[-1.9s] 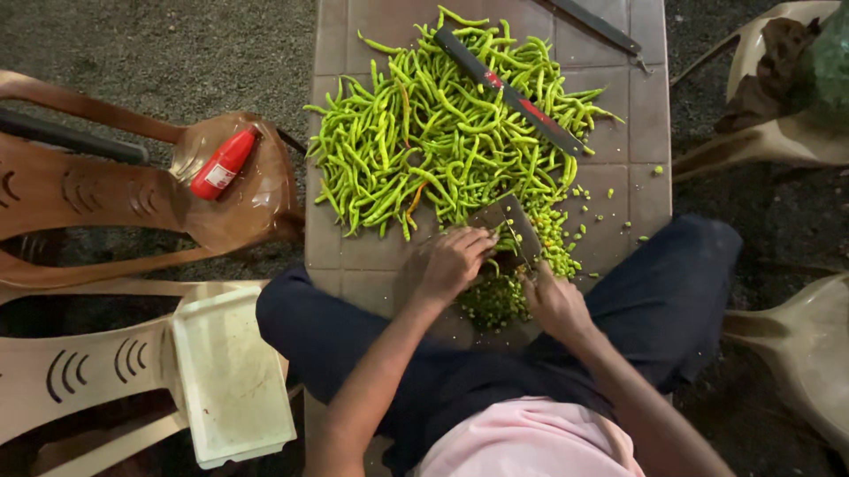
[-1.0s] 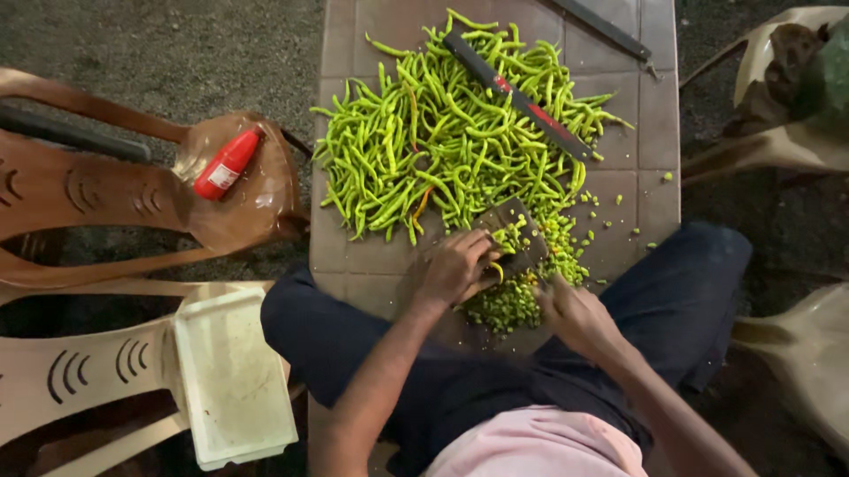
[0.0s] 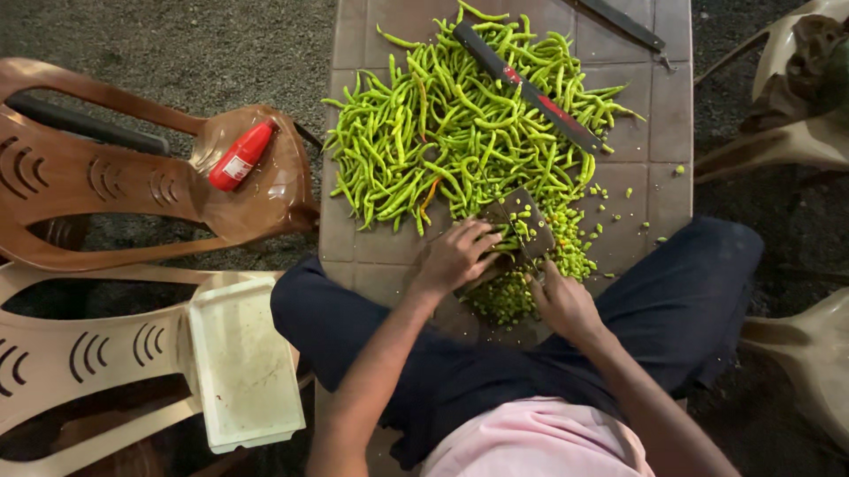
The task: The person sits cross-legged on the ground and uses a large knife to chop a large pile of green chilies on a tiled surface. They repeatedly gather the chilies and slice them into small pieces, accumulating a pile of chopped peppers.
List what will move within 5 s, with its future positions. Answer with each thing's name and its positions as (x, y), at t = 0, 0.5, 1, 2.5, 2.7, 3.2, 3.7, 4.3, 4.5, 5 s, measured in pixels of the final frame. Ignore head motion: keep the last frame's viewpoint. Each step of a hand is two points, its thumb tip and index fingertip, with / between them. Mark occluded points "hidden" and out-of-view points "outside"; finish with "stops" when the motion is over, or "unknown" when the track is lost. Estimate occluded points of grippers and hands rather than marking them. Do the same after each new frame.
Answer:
large dark chopping knife: (525, 252) (515, 249) (513, 238) (531, 249) (531, 248) (524, 250) (524, 248) (522, 247) (509, 245) (506, 249)
left hand: (495, 256)/(499, 234) (492, 251)/(493, 238) (492, 257)/(492, 243) (498, 261)/(496, 244) (499, 258)/(496, 236) (497, 255)/(499, 242) (497, 254)/(493, 241) stops
right hand: (528, 283)/(545, 264) (519, 281)/(537, 267) (524, 281)/(541, 267) (545, 291)/(560, 274) (545, 291)/(560, 277) (545, 303)/(561, 288) (545, 297)/(554, 284) (539, 296)/(551, 283) (527, 293)/(542, 282) (515, 289)/(527, 276)

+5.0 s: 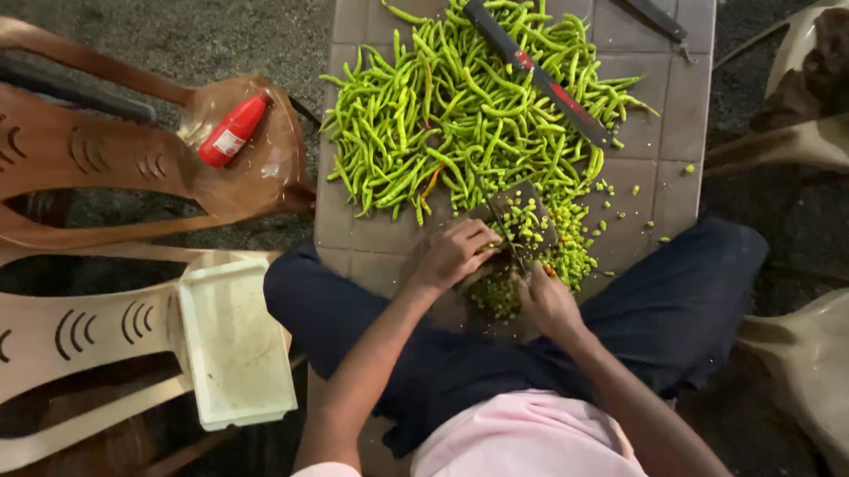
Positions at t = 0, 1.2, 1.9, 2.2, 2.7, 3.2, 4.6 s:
large dark chopping knife: (511, 244) (516, 248) (522, 252) (520, 264) (509, 251) (499, 235) (502, 251)
left hand: (496, 256)/(497, 241) (494, 257)/(490, 235) (487, 263)/(486, 241) (479, 263)/(489, 246) (487, 259)/(492, 245) (486, 257)/(484, 248) (481, 263)/(481, 251)
right hand: (518, 285)/(530, 272) (530, 290)/(542, 274) (531, 293)/(546, 281) (538, 308)/(551, 297) (529, 297)/(543, 280) (506, 276)/(521, 257) (517, 296)/(530, 285)

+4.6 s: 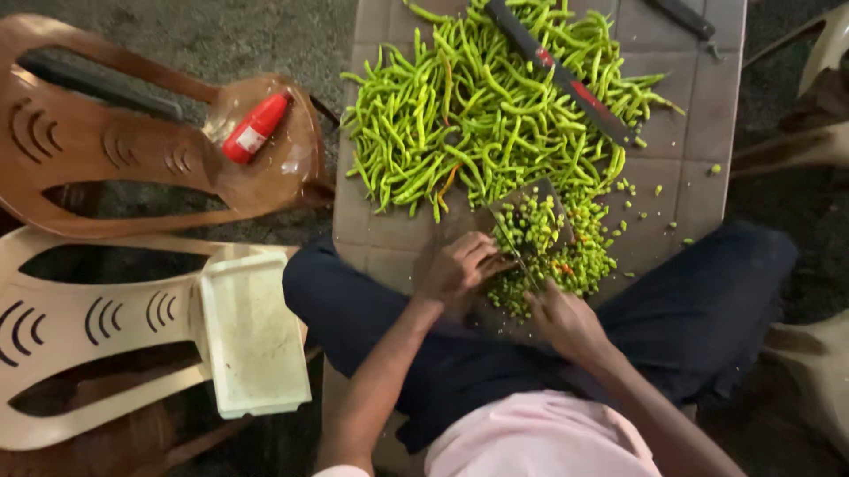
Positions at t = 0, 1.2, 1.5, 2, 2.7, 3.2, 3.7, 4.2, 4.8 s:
large dark chopping knife: (515, 252) (518, 250) (504, 243) (508, 244) (511, 239) (502, 240) (490, 239) (499, 248) (503, 250)
small bunch of green chilies: (499, 245) (496, 242) (492, 240) (493, 240) (494, 239) (488, 242) (482, 244) stops
left hand: (493, 264)/(494, 252) (491, 260)/(489, 250) (491, 257)/(490, 250) (490, 257)/(490, 247) (487, 260)/(488, 249) (488, 261)/(490, 253) (474, 258)/(482, 250) (472, 255)/(478, 246) (470, 252)/(475, 246)
right hand: (529, 298)/(543, 286) (535, 298)/(549, 288) (508, 281)/(523, 271) (527, 295)/(540, 290) (535, 296)/(549, 286) (516, 282)/(531, 271) (502, 287)/(517, 279) (517, 294)/(531, 293) (521, 292)/(534, 286)

